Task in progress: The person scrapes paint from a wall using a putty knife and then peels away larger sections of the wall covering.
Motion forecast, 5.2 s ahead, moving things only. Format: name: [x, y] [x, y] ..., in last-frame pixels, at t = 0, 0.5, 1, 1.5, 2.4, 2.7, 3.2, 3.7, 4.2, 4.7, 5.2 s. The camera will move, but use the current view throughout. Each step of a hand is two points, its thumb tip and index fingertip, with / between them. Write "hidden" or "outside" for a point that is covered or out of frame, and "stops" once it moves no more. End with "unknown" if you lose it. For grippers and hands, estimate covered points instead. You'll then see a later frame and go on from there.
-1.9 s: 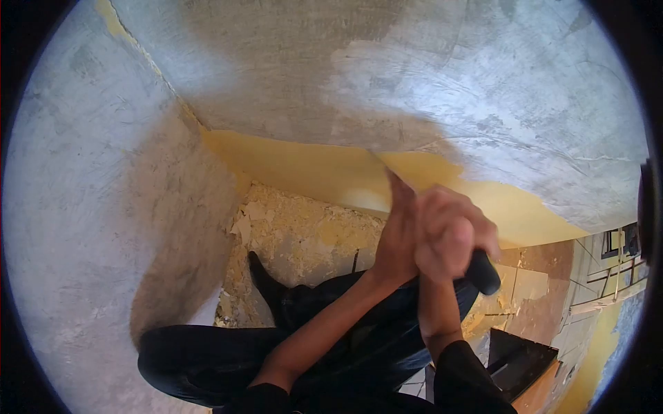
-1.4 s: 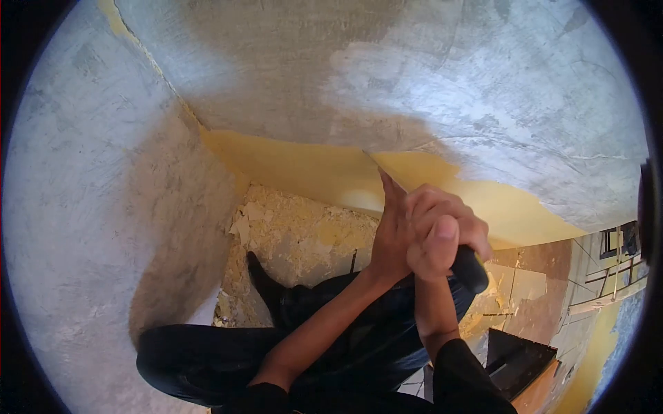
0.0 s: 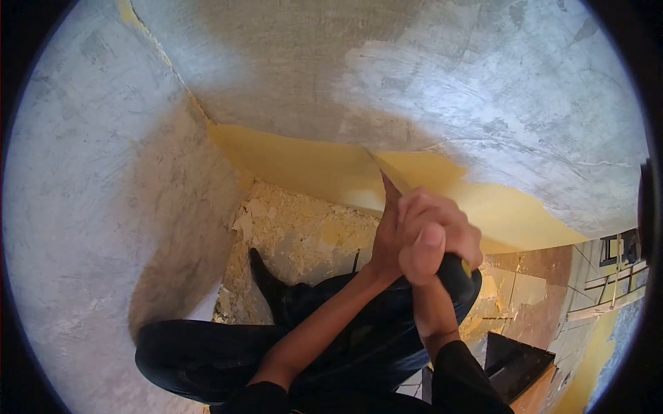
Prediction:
putty knife with black and yellow handle: [412, 202] [412, 205] [434, 213] [428, 212] [415, 208] [408, 203] [410, 213] [405, 209] [392, 197] [388, 192] [383, 192]
left hand: [433, 216]/[404, 174] [437, 221]/[411, 179] [415, 214]/[407, 188] [421, 363]/[425, 374] [284, 214]/[285, 229] [376, 213]/[380, 187] [401, 214]/[386, 188] [396, 213]/[376, 179] [395, 215]/[373, 183] [391, 214]/[377, 181] [384, 205]/[370, 172]
right hand: [430, 254]/[421, 244] [423, 230]/[421, 250] [473, 247]/[456, 265] [475, 235]/[462, 244] [431, 217]/[422, 234] [412, 213]/[414, 228] [428, 280]/[413, 266] [417, 257]/[404, 260] [412, 242]/[400, 246] [379, 200]/[393, 219] [412, 213]/[397, 225]

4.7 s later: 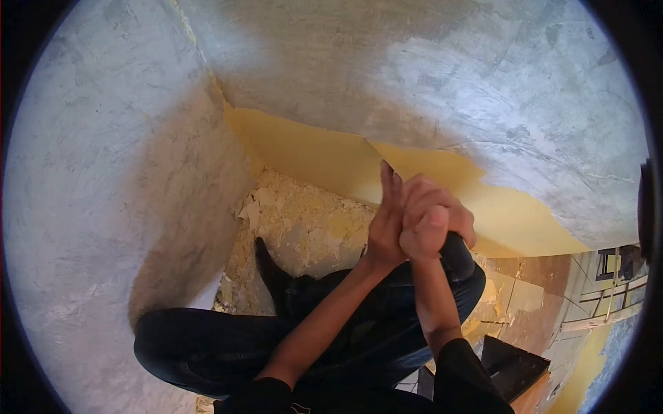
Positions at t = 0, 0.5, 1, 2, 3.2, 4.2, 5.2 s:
putty knife with black and yellow handle: [409, 187] [406, 186] [406, 189] [403, 191] [396, 194] [405, 187] [405, 194]
left hand: [408, 209]/[398, 175] [402, 201]/[393, 166] [416, 210]/[400, 177] [406, 211]/[399, 187] [389, 187]/[383, 158] [388, 188]/[385, 150] [401, 200]/[386, 160]
right hand: [404, 194]/[413, 214] [440, 207]/[422, 219] [430, 246]/[427, 243] [427, 220]/[424, 232] [413, 252]/[419, 219] [408, 207]/[404, 182] [416, 206]/[405, 186]

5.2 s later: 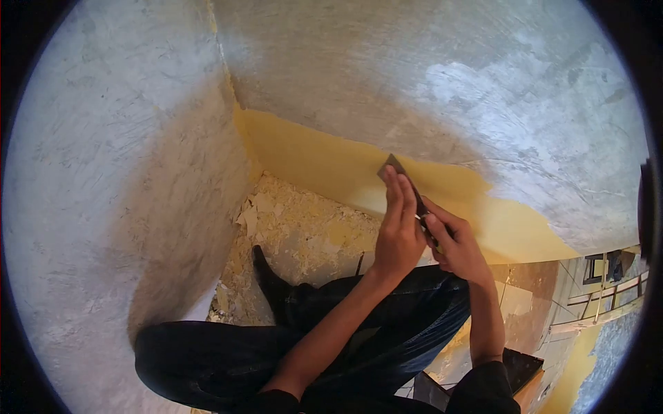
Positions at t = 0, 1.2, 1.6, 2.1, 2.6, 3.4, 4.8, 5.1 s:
putty knife with black and yellow handle: [417, 205] [394, 195] [410, 199] [402, 196] [382, 188] [377, 190] stops
left hand: [411, 211]/[402, 172] [385, 198]/[364, 157] [404, 208]/[386, 163] [399, 206]/[378, 161] [376, 195]/[353, 151] [369, 193]/[352, 149] [370, 194]/[349, 150] [365, 192]/[345, 149]
right hand: [429, 217]/[417, 198] [402, 198]/[387, 185] [424, 204]/[411, 188] [416, 199]/[401, 183] [392, 189]/[379, 177] [387, 189]/[372, 180] [386, 188]/[372, 174] [383, 188]/[372, 175]

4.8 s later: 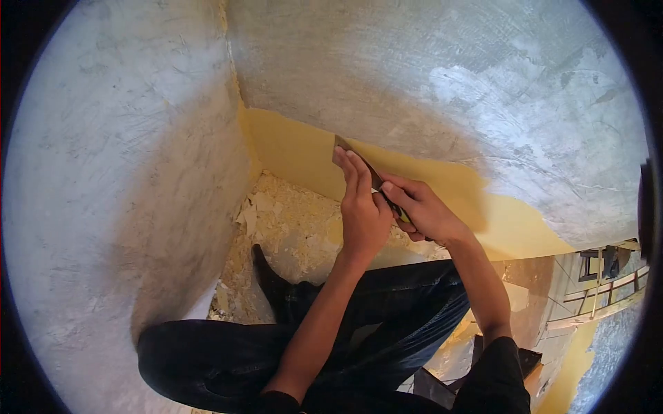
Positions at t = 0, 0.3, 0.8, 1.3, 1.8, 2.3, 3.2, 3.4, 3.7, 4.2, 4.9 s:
putty knife with black and yellow handle: [379, 186] [376, 184] [310, 164] [319, 169] [317, 167] [310, 162] [284, 158] [297, 159] [310, 168] [299, 166] [303, 161]
left hand: [371, 191]/[351, 148] [366, 189]/[347, 147] [301, 154]/[287, 131] [315, 151]/[300, 133] [312, 147]/[296, 131] [305, 141]/[291, 126] [272, 132]/[261, 121] [285, 131]/[273, 120] [298, 139]/[285, 125] [294, 143]/[273, 123] [296, 138]/[283, 125]
right hand: [388, 185]/[373, 171] [384, 185]/[373, 172] [317, 166]/[308, 155] [327, 177]/[317, 166] [323, 168]/[315, 158] [315, 167]/[308, 157] [283, 158]/[278, 147] [299, 163]/[293, 152] [313, 173]/[307, 161] [301, 168]/[296, 161] [307, 168]/[304, 155]

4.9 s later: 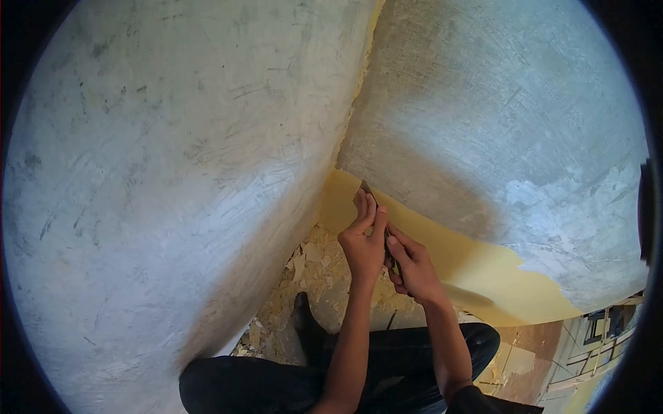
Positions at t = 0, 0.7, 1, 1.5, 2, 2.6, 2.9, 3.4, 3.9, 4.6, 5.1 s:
putty knife with black and yellow handle: [384, 230] [383, 227] [377, 225] [378, 225] [374, 224] [417, 252] [408, 248] [360, 229] [371, 229] [362, 228] [364, 228]
left hand: [383, 208]/[368, 193] [378, 203]/[367, 189] [372, 198]/[359, 186] [372, 199]/[358, 186] [369, 199]/[355, 187] [418, 226]/[406, 209] [408, 222]/[395, 203] [362, 215]/[348, 201] [365, 203]/[353, 191] stops
right hand: [390, 238]/[383, 224] [391, 231]/[382, 219] [385, 226]/[374, 215] [383, 228]/[372, 217] [380, 227]/[368, 218] [425, 257]/[414, 241] [411, 257]/[405, 236] [364, 234]/[357, 220] [374, 231]/[369, 215] [366, 233]/[358, 218] [368, 231]/[360, 219]

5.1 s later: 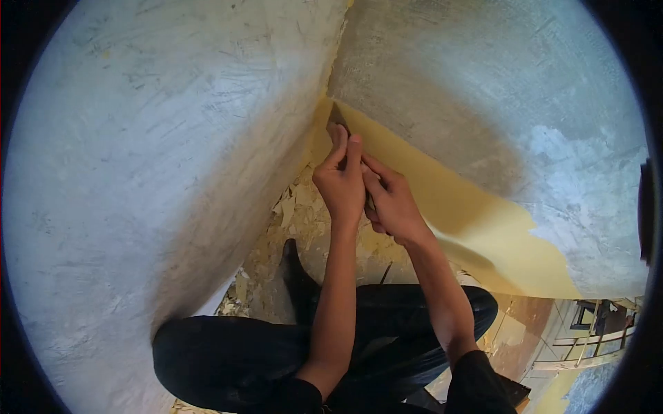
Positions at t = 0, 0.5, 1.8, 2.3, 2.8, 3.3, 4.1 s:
putty knife with black and yellow handle: [359, 166] [359, 165] [373, 173] [394, 185] [380, 176] [368, 166] [366, 168]
left hand: [357, 138]/[345, 127] [355, 138]/[344, 130] [371, 142]/[357, 130] [392, 153]/[378, 140] [376, 142]/[363, 130] [364, 136]/[347, 125] [362, 139]/[349, 128]
right hand: [364, 169]/[355, 155] [364, 169]/[355, 155] [380, 176]/[370, 161] [400, 183]/[386, 170] [387, 175]/[376, 162] [376, 164]/[364, 152] [371, 166]/[359, 155]

